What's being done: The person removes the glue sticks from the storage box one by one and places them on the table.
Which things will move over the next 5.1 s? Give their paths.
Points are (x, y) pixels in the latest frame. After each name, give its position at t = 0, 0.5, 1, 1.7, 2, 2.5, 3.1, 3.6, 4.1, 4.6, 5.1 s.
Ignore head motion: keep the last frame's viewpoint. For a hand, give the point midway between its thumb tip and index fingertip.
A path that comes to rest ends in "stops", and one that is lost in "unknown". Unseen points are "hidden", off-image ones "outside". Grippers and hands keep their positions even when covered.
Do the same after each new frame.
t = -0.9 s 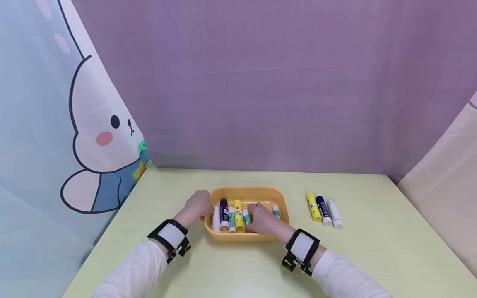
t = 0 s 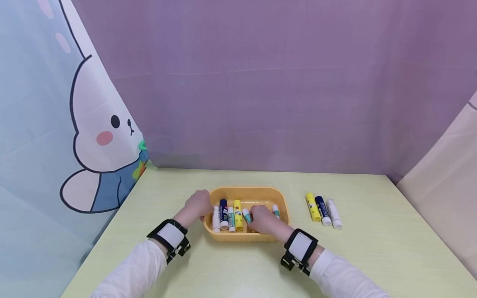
white and teal glue stick: (249, 218) (249, 217) (259, 202) (294, 181) (308, 180) (328, 188) (342, 198) (341, 207) stops
right hand: (247, 223) (248, 221) (255, 204) (291, 182) (305, 181) (327, 189) (341, 199) (341, 207) (341, 208) stops

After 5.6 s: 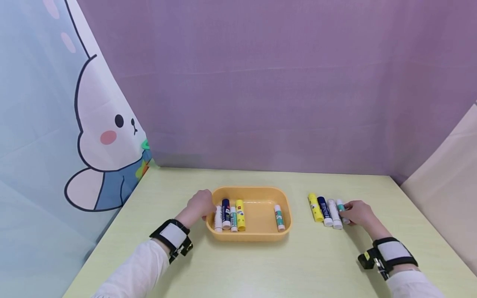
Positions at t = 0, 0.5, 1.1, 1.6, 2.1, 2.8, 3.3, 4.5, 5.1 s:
right hand: (343, 211) (343, 211) (341, 201) (327, 171) (302, 162) unknown

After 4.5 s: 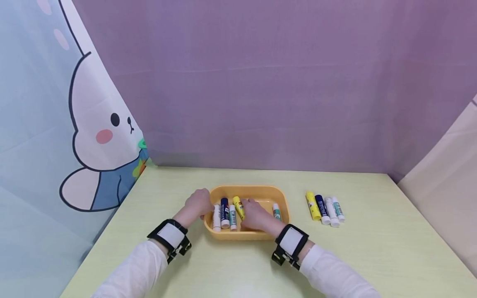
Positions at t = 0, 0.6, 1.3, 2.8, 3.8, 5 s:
yellow glue stick: (241, 210) (241, 208) (243, 209) (317, 181) (349, 203) (346, 208)
right hand: (240, 212) (242, 214) (244, 217) (317, 188) (350, 208) (348, 211)

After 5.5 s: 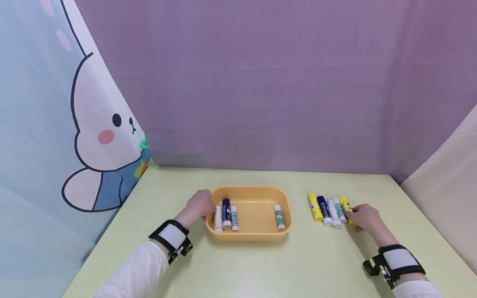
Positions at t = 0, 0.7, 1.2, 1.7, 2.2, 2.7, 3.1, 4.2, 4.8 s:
right hand: (350, 213) (350, 212) (350, 208) (338, 187) (310, 169) unknown

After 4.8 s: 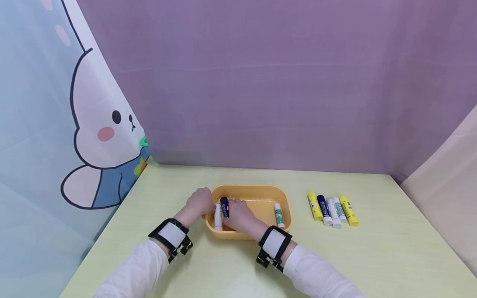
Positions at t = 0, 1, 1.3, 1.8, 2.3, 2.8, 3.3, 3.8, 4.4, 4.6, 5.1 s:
white and teal glue stick: hidden (238, 217) (238, 217) (248, 208) (270, 190) (301, 188) (317, 207) (323, 227) (323, 235) stops
right hand: (224, 212) (236, 218) (237, 220) (242, 204) (263, 185) (294, 180) (310, 197) (317, 218) (317, 227) stops

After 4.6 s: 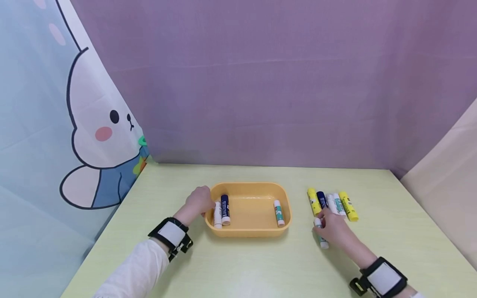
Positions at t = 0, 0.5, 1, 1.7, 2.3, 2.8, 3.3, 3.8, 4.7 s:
right hand: (316, 225) (315, 226) (315, 226) (316, 226) (315, 209) (295, 169) (257, 159) (227, 174) (221, 198)

